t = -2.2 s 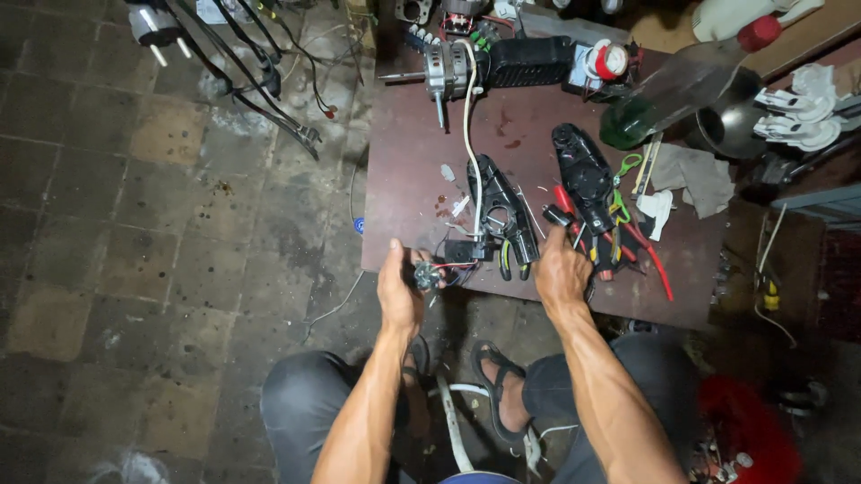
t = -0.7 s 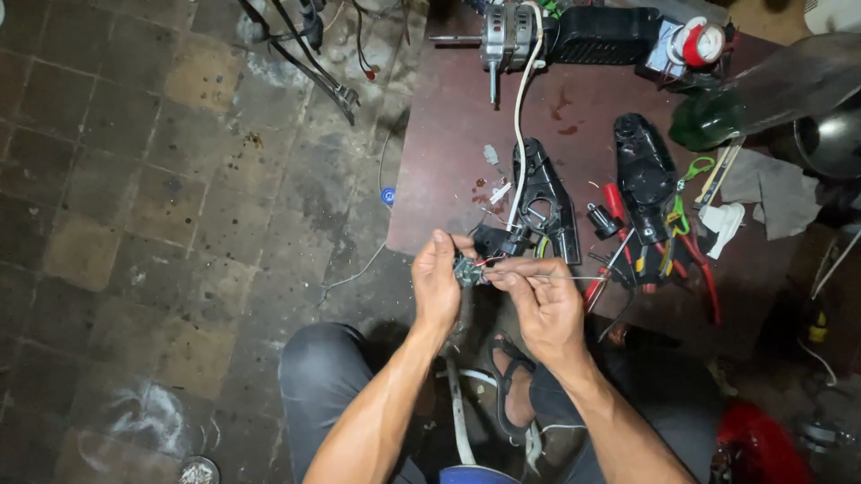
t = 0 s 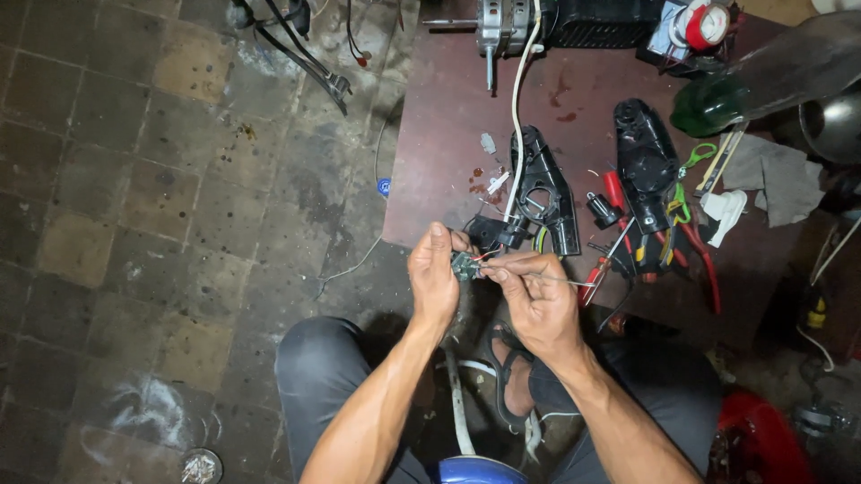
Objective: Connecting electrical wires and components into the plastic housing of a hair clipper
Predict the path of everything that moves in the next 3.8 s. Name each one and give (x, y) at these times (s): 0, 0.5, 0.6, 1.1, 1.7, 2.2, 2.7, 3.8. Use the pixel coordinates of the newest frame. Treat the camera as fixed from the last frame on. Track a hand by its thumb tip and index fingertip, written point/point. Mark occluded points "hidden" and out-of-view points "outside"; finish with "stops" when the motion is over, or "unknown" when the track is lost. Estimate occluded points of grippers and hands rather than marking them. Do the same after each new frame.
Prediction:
small black rotary switch with wires: (464, 266) (459, 267) (459, 267) (458, 267) (427, 231) (435, 227) (425, 238) (429, 257)
thin metal pin tool: (554, 280) (538, 291) (536, 293) (527, 292) (555, 226) (571, 189) stops
left hand: (433, 222)/(462, 246) (424, 224)/(456, 247) (424, 225)/(454, 249) (425, 223)/(451, 246) (446, 221)/(429, 217) (446, 230)/(421, 201) (442, 238)/(406, 208) (443, 252)/(420, 226)
right hand: (499, 269)/(507, 265) (487, 270)/(493, 276) (489, 270)/(493, 278) (485, 270)/(488, 278) (590, 240)/(589, 234) (585, 235)/(589, 226) (568, 236)/(580, 231) (252, 432)/(260, 420)

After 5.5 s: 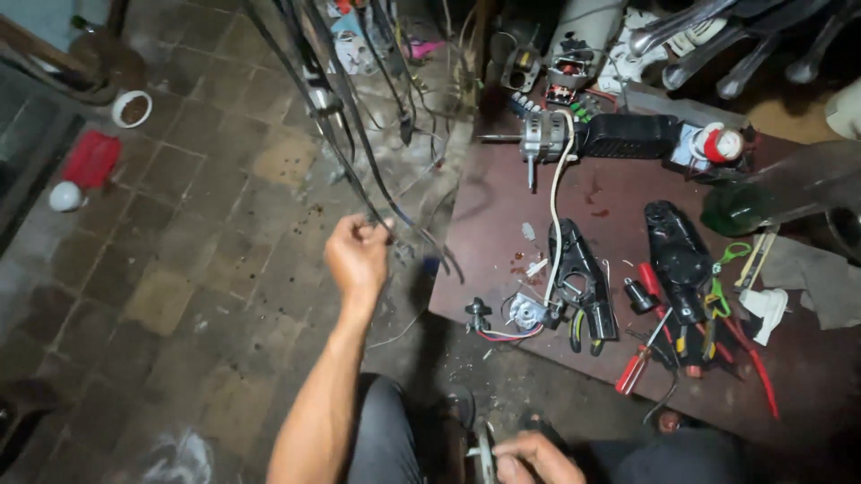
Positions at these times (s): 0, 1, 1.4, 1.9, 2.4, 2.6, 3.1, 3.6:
dark gray cable with short blue wire end: (344, 161) (397, 204) (394, 218) (404, 216) (387, 192) (351, 179) (324, 160) (325, 157)
left hand: (375, 226)/(367, 229) (464, 325)/(439, 318) (468, 333)/(441, 323) (477, 333)/(460, 324) (402, 298)/(420, 297) (372, 281)/(384, 279) (358, 273)/(373, 268) (356, 270)/(366, 262)

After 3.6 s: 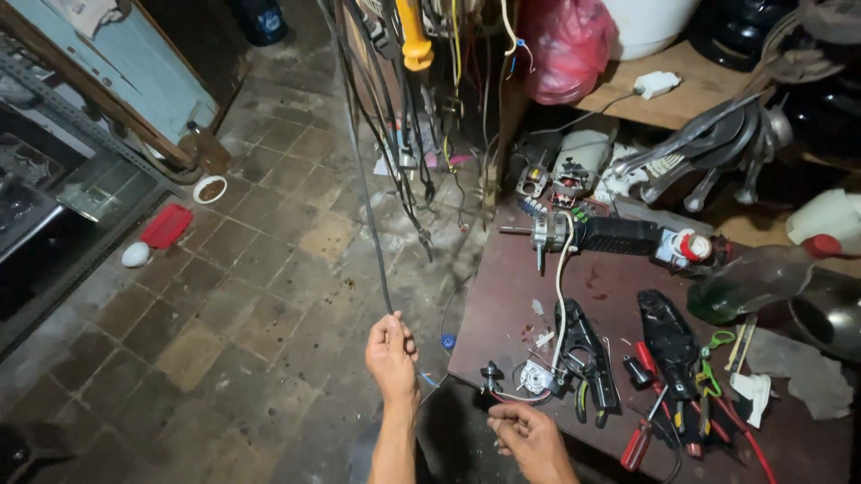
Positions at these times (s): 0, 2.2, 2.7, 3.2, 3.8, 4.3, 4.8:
dark gray cable with short blue wire end: (373, 235) (452, 150) (452, 150) hidden hidden hidden hidden
light gray cord with blue and brown wires: hidden (346, 348) (320, 419) outside (423, 371) (517, 373) (547, 403)
left hand: (393, 319)/(400, 315) (318, 378)/(308, 368) unknown

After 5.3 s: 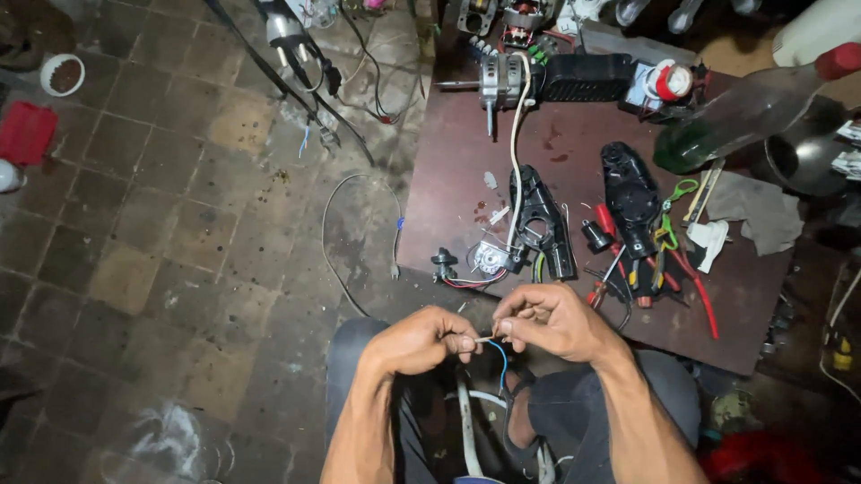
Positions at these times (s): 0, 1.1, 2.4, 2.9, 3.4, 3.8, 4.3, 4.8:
light gray cord with blue and brown wires: (480, 340) (462, 358) (394, 231) (391, 232) (395, 232) (397, 233) stops
left hand: (478, 344)/(476, 357) (472, 352)/(452, 366) (404, 250)/(412, 247) (402, 248)/(410, 246) (403, 247)/(412, 244) (407, 248)/(415, 246) stops
right hand: (502, 327)/(495, 320) (502, 365)/(506, 368) (641, 253)/(660, 246) (649, 241)/(655, 237) (655, 244)/(657, 238) (660, 247)/(659, 239) (631, 246)/(658, 241) (629, 254)/(644, 243)

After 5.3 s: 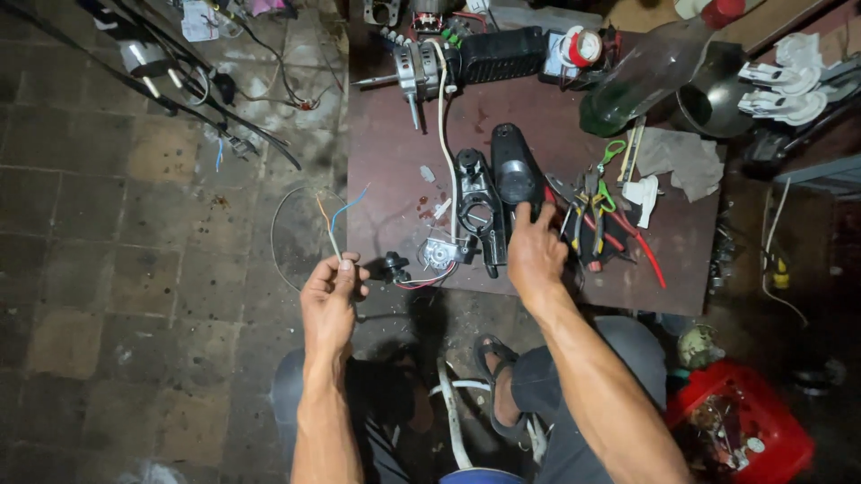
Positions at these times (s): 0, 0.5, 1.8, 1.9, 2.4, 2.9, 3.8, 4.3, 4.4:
light gray cord with blue and brown wires: (335, 243) (336, 244) (340, 246) (341, 245) (340, 245) (339, 245) (331, 275) stops
black plastic housing half, solid cover: (517, 173) (522, 175) (510, 175) (500, 189) (476, 195) (480, 192) (388, 257) (426, 226) (431, 222)
black plastic housing half with round hole: (478, 207) (478, 207) (478, 207) (478, 207) hidden hidden (384, 218) (394, 238) (399, 238)
left hand: (347, 262)/(356, 258) (348, 262)/(358, 258) (351, 261)/(361, 257) (352, 261)/(362, 257) (352, 261)/(360, 256) (352, 259)/(362, 255) (380, 272)/(380, 243) (382, 276)/(381, 247) (391, 273)/(385, 248)
right hand: (524, 248)/(524, 218) (531, 226)/(557, 204) (505, 234)/(536, 217) (493, 245)/(526, 221) (472, 258)/(502, 234) (491, 256)/(520, 226) (429, 305)/(447, 266) (464, 292)/(457, 261) (470, 288)/(457, 269)

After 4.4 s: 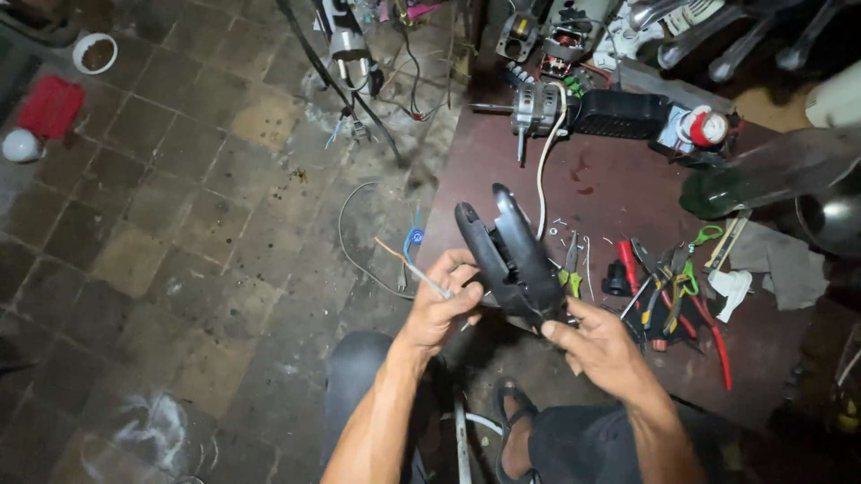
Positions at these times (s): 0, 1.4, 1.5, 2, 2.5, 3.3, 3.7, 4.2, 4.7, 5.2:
light gray cord with blue and brown wires: (426, 280) (441, 283) (441, 284) (438, 276) (435, 279) (441, 273) (436, 275) (399, 269) (368, 252) (414, 251)
black plastic housing half, solid cover: (527, 253) (513, 259) (514, 259) (519, 251) (514, 250) (506, 249) (589, 208) (617, 231) (622, 240) (622, 240)
black plastic housing half with round hole: (486, 258) (475, 264) (475, 264) (484, 264) (542, 238) (477, 260) (491, 266) (461, 256) (425, 248) (465, 253)
left hand: (481, 290)/(478, 265) (497, 296)/(493, 260) (499, 298)/(493, 262) (486, 283)/(486, 249) (478, 268)/(488, 247) (495, 271)/(492, 260) (477, 266)/(488, 271) (427, 248)/(455, 258) (396, 237)/(407, 250) (435, 242)/(445, 254)
right hand: (545, 328)/(534, 305) (545, 330)/(540, 288) (547, 329)/(543, 284) (546, 318)/(533, 301) (597, 280)/(558, 295) (535, 309)/(532, 270) (594, 272)/(605, 263) (616, 280)/(643, 276) (546, 289)/(551, 269) (469, 326)/(493, 265)

